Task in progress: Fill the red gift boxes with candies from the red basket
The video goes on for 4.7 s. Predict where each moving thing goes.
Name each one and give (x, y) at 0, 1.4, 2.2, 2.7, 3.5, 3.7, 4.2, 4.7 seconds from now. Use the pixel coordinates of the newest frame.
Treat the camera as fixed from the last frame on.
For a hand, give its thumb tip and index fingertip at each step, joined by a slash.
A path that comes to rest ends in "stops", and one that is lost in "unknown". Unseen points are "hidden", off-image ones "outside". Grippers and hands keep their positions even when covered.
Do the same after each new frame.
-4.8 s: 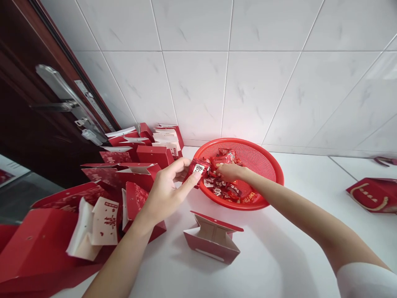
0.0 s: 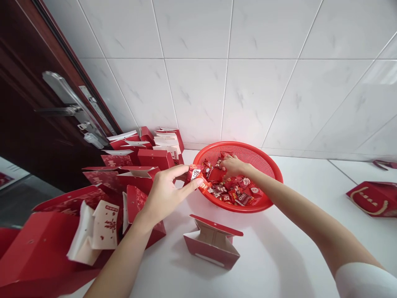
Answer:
bunch of small wrapped candies: (198, 176) (195, 176) (211, 180) stops
left hand: (202, 179)/(200, 178) (200, 177)/(199, 175) (216, 179)/(211, 169) (215, 181)/(208, 168) (214, 180)/(206, 167) stops
right hand: (224, 182)/(223, 174) (224, 170)/(217, 169) (228, 167)/(228, 165) (228, 177)/(226, 178) (222, 198)/(224, 185) (222, 193)/(226, 181) (228, 184)/(227, 179) (230, 186)/(229, 183)

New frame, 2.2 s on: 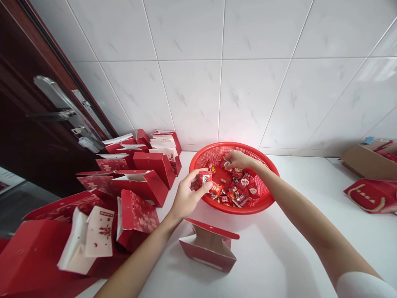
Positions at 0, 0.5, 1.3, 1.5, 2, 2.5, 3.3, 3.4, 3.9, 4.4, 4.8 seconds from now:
right hand: (225, 167)/(225, 166) (226, 178)/(224, 179) (220, 200)/(222, 187) (220, 194)/(224, 182) (226, 185)/(225, 181) (228, 188)/(227, 184) (226, 213)/(226, 200) (226, 212)/(227, 200) (216, 170)/(216, 168) (220, 168)/(219, 167) (222, 168)/(217, 157)

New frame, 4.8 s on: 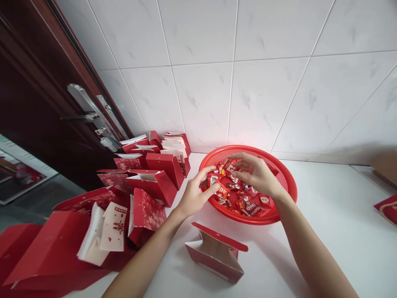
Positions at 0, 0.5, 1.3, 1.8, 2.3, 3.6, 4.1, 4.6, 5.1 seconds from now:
plain red gift box with window: (215, 253) (215, 253) (215, 253) (215, 253) (215, 253) (215, 253) (218, 264) (224, 262) (229, 261)
bunch of small wrapped candies: (216, 185) (218, 183) (220, 187) (214, 180) (214, 179) (217, 200) (196, 255) (194, 260) (168, 291)
large red snack packet: hidden hidden hidden hidden hidden (232, 177) (222, 223) (223, 230) (204, 254)
left hand: (220, 183)/(217, 169) (223, 182)/(219, 168) (222, 186)/(222, 176) (215, 175)/(212, 175) (214, 172)/(211, 174) (219, 186)/(221, 184) (190, 233)/(207, 238) (190, 233)/(203, 246) (175, 255)/(187, 273)
right hand: (231, 172)/(226, 161) (232, 173)/(229, 162) (230, 183)/(220, 175) (237, 158)/(231, 153) unknown

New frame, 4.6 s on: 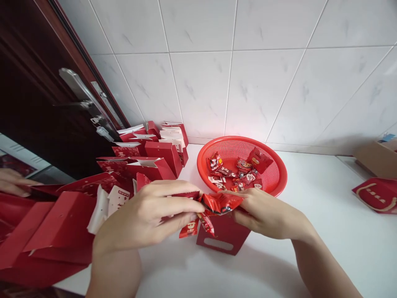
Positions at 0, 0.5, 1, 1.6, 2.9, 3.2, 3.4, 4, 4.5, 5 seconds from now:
plain red gift box with window: (220, 235) (224, 235) (227, 240) (231, 234) (232, 230) (228, 219) (230, 219) (226, 222) (225, 219) (224, 215)
bunch of small wrapped candies: (195, 223) (173, 247) (187, 238) (195, 254) hidden (201, 247) (216, 227) (224, 215) (224, 218) hidden
large red snack packet: (220, 202) (203, 222) (216, 224) (221, 208) (235, 214) (228, 213) hidden hidden hidden hidden
left hand: (192, 203)/(202, 213) (178, 221)/(189, 234) (191, 216)/(197, 233) (198, 232)/(202, 257) unknown

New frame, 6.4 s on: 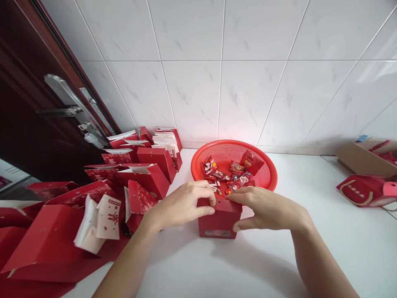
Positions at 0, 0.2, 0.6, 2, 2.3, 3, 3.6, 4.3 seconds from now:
plain red gift box with window: (219, 219) (219, 218) (219, 217) (349, 186) stops
red gift box with floral print: (141, 204) (141, 204) (141, 204) (141, 204) (141, 204) (147, 215) (161, 216) (214, 229)
left hand: (213, 207)/(212, 212) (211, 207)/(212, 206) (213, 207)/(208, 204) (219, 210)/(224, 215) (219, 213)/(224, 218) (133, 191)/(146, 188) (170, 189)/(166, 201) (207, 215)/(216, 220)

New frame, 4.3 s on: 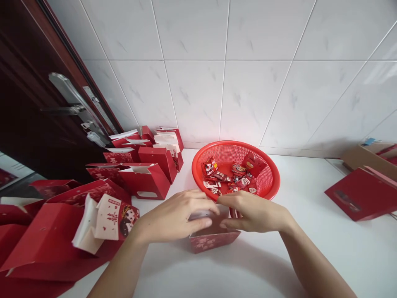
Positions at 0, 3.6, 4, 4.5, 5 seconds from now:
red gift box with floral print: (214, 232) (226, 231) stops
left hand: (207, 217)/(217, 223) (170, 270)/(180, 274) (226, 186)/(228, 187) (225, 207)/(231, 199) (222, 195)/(226, 189)
right hand: (223, 226)/(229, 221) (246, 164)/(243, 165) (245, 173)/(240, 170) (247, 184)/(236, 178) (245, 185)/(235, 175)

